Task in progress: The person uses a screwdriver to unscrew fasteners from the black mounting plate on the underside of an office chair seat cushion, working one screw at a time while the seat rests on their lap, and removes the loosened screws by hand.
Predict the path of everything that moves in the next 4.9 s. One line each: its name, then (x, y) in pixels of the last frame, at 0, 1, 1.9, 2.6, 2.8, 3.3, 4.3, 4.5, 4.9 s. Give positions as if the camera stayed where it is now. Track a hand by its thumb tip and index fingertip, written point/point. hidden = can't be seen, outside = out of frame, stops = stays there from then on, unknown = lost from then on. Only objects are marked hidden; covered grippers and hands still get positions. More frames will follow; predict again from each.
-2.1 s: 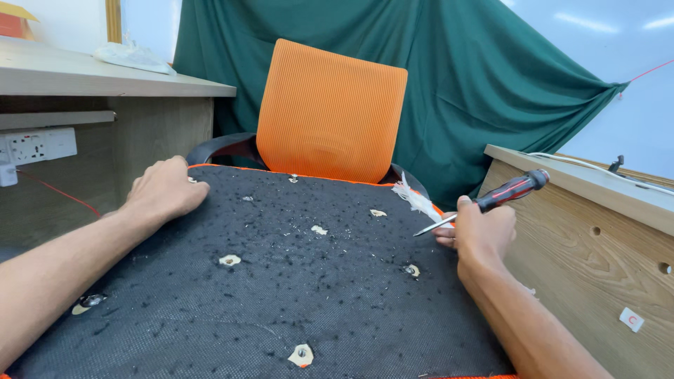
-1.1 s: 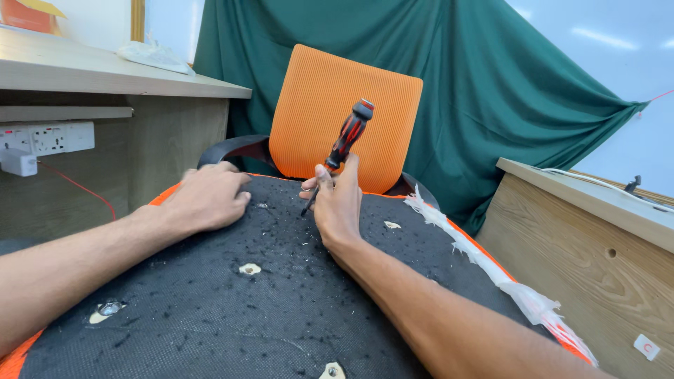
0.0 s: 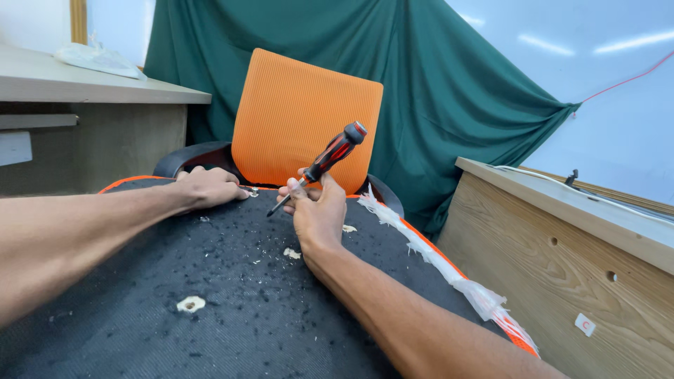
red and black screwdriver: (316, 169) (291, 161) (278, 149) (269, 142) (264, 141) (266, 142) (249, 137) stops
small metal screw: (253, 192) (232, 199) hidden (229, 204) stops
left hand: (246, 196)/(239, 189) (228, 192)/(236, 179) (249, 204)/(245, 194) (242, 207)/(243, 192) (239, 207)/(244, 192) (232, 204)/(238, 192) stops
right hand: (293, 180)/(302, 173) (270, 164)/(281, 165) (255, 161)/(271, 156) (247, 159)/(265, 157) (244, 162)/(262, 166) (246, 157)/(260, 153) (238, 158)/(246, 167) (240, 157)/(242, 164) (241, 166)/(253, 167)

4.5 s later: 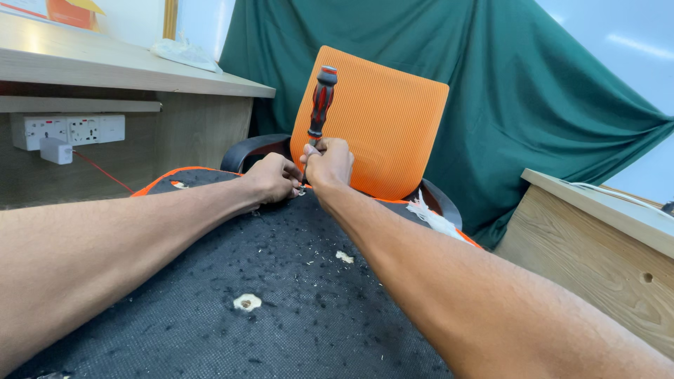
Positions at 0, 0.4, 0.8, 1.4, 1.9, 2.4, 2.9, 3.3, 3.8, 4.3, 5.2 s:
red and black screwdriver: (315, 126) (319, 126) (327, 126) (333, 130) (324, 126) (321, 126) (335, 132) (340, 135) (337, 135) (333, 129) (330, 127)
left hand: (292, 193)/(298, 181) (294, 192)/(303, 178) (296, 192)/(304, 176) (295, 192)/(302, 180) (292, 190)/(301, 181) (295, 192)/(301, 184) (292, 184)/(312, 176) stops
right hand: (308, 146)/(308, 153) (307, 154)/(318, 156) (312, 151)/(320, 157) (315, 152)/(318, 155) (311, 153)/(316, 151) (313, 154)/(316, 156) (315, 154)/(322, 159) (322, 156)/(326, 160) (317, 157)/(328, 159) (313, 149)/(321, 157) (314, 152)/(322, 158)

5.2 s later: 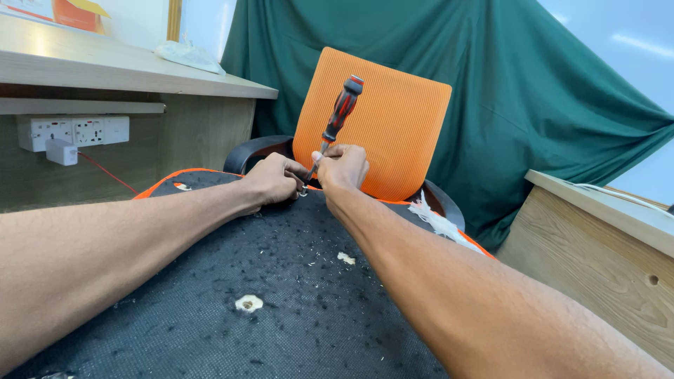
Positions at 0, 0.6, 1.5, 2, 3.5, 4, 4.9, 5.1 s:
red and black screwdriver: (332, 130) (328, 129) (331, 130) (336, 131) (342, 135) (332, 129) (312, 131) (315, 131)

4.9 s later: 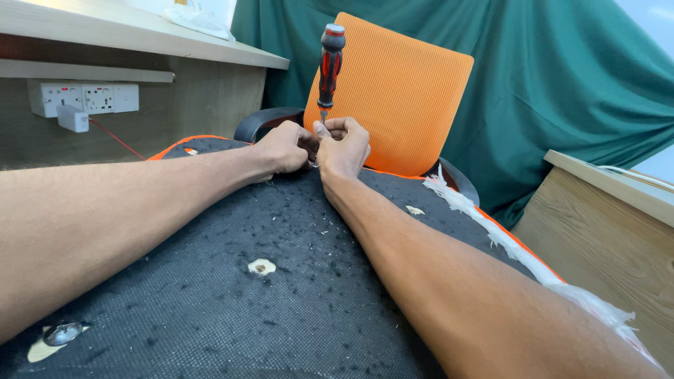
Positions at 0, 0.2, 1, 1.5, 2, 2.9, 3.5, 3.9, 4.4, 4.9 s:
red and black screwdriver: (325, 97) (328, 97) (348, 100) (341, 95) (346, 99) (344, 94) (346, 96) (336, 94) (340, 92) (362, 106)
right hand: (317, 124)/(326, 128) (319, 124)/(326, 127) (320, 126)/(335, 131) (325, 121)/(328, 126) (324, 124)/(332, 130) (325, 123)/(327, 123) (324, 124)/(330, 125) (318, 127)/(328, 130) (323, 125)/(328, 127) (331, 128)/(334, 131)

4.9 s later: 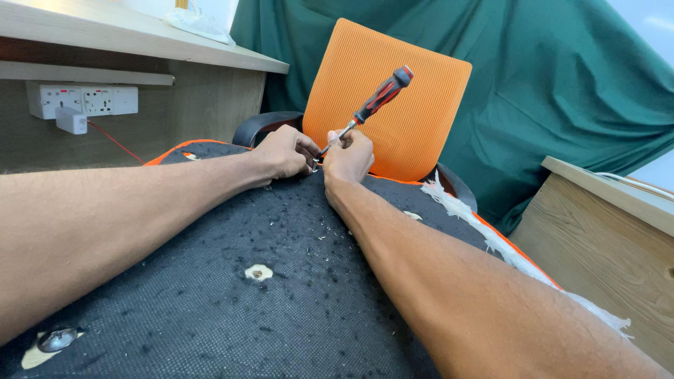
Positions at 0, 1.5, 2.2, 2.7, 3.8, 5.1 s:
red and black screwdriver: (363, 113) (372, 126) (375, 128) (376, 127) (353, 103) (357, 106)
left hand: (307, 170)/(320, 154) (316, 167)/(306, 162) (316, 162)/(324, 155) (316, 163)/(316, 152) (301, 152)/(313, 149) (299, 158)/(321, 149)
right hand: (332, 134)/(336, 138) (348, 142)/(348, 138) (352, 142)/(349, 138) (351, 143)/(349, 138) (327, 128)/(334, 133) (329, 131)/(340, 141)

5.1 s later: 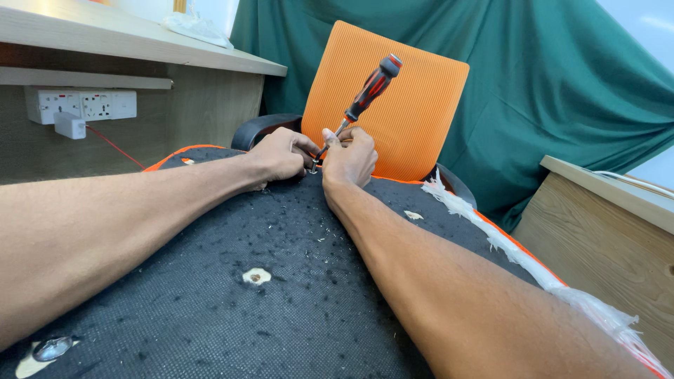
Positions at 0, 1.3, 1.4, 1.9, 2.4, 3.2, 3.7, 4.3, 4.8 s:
red and black screwdriver: (355, 108) (359, 111) (358, 110) (348, 111) (350, 115) (338, 98) (343, 100) (342, 99) (338, 92)
left hand: (297, 161)/(319, 152) (304, 173)/(320, 155) (305, 173)/(319, 155) (300, 176)/(314, 155) (303, 177)/(313, 154) (294, 161)/(313, 150) (296, 164)/(309, 154) (293, 157)/(307, 150) (293, 157)/(307, 151)
right hand: (327, 134)/(338, 144) (331, 132)/(340, 141) (331, 132)/(339, 140) (329, 136)/(328, 134) (324, 135)/(329, 137) (320, 127)/(321, 133) (318, 129)/(328, 136) (318, 131)/(326, 131) (321, 126)/(321, 126)

